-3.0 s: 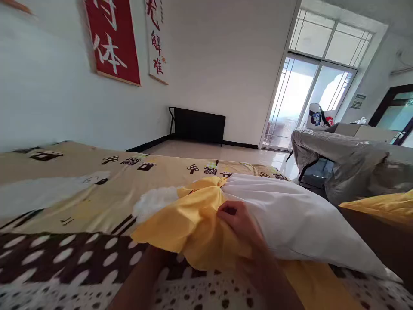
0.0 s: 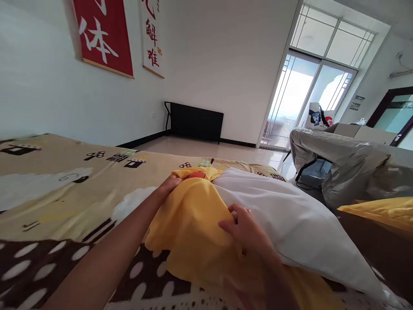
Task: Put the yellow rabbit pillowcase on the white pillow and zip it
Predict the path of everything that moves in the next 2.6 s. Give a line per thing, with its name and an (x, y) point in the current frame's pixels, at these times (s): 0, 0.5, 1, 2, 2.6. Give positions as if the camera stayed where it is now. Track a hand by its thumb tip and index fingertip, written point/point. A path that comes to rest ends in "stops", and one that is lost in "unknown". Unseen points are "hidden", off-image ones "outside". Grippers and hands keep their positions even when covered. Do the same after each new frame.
yellow rabbit pillowcase: (197, 226) (201, 224) (195, 225) (198, 218) (189, 219)
right hand: (222, 223)/(226, 222) (234, 222)/(232, 221) (231, 206)/(231, 212) (186, 234)/(181, 237) (181, 237)/(181, 244)

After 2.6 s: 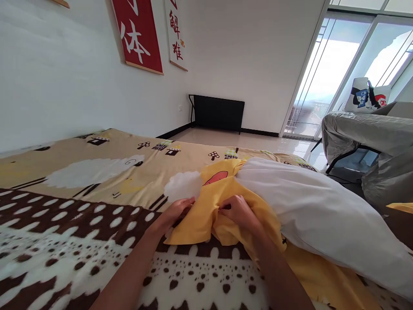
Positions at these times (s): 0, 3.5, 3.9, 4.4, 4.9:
yellow rabbit pillowcase: (226, 198) (237, 196) stops
right hand: (222, 212)/(222, 217) (218, 205)/(219, 210) (222, 198)/(225, 205) (222, 198)/(225, 205) (220, 204)/(219, 208)

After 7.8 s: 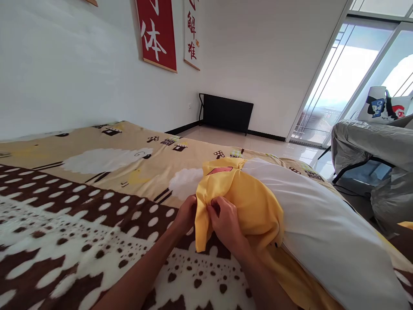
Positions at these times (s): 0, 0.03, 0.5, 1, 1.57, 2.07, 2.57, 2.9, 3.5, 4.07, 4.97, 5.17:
left hand: (204, 199)/(201, 205) (204, 199)/(201, 205) (209, 198)/(212, 192) (211, 196)/(212, 194) (220, 207)/(221, 201) (219, 211)/(222, 202) unknown
right hand: (209, 206)/(210, 211) (209, 206)/(211, 212) (210, 210)/(211, 214) (219, 198)/(220, 207) (223, 194)/(224, 202) (226, 193)/(226, 204) (216, 207)/(214, 210) (219, 203)/(221, 210) (219, 202)/(220, 207) (218, 201)/(224, 209) (224, 197)/(217, 198) (218, 200)/(216, 204)

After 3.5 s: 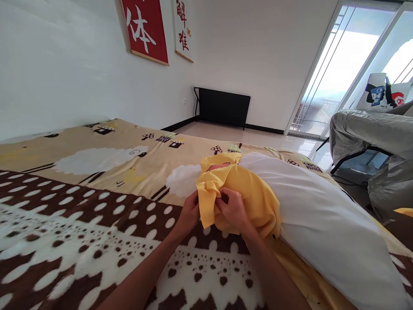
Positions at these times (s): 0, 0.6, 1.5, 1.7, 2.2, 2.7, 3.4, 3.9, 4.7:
right hand: (215, 197)/(217, 203) (214, 197)/(221, 204) (220, 193)/(213, 194) (214, 196)/(212, 200) (212, 199)/(215, 205) (211, 199)/(213, 203) (211, 199)/(218, 203) (213, 197)/(212, 200) (210, 200)/(212, 203)

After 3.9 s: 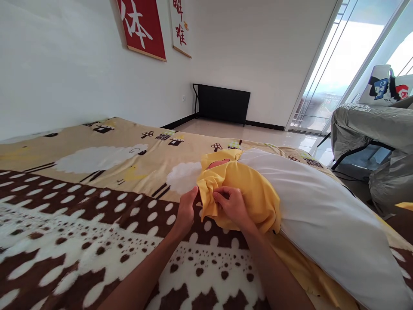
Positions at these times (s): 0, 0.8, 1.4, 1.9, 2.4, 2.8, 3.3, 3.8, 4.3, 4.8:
left hand: (198, 188)/(205, 195) (211, 191)/(209, 195) (212, 195)/(208, 194) (210, 193)/(206, 193) (210, 202)/(210, 195) (209, 205)/(207, 199) (209, 197)/(204, 202) (207, 195)/(207, 190) (210, 196)/(211, 191) (209, 198)/(209, 192)
right hand: (213, 194)/(211, 196) (210, 196)/(212, 200) (209, 200)/(218, 205) (210, 195)/(215, 201) (214, 193)/(216, 200) (215, 193)/(216, 198) (204, 206)/(205, 206) (206, 203)/(207, 207) (208, 200)/(209, 204) (209, 202)/(210, 206)

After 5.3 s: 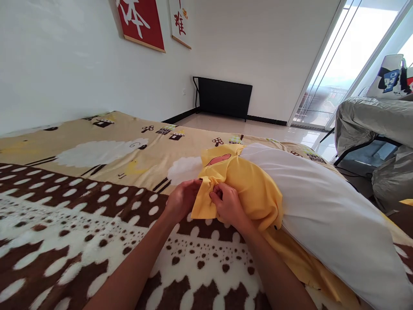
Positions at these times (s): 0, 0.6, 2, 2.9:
left hand: (200, 183)/(203, 187) (214, 196)/(218, 191) (211, 190)/(210, 186) (211, 192)/(208, 200)

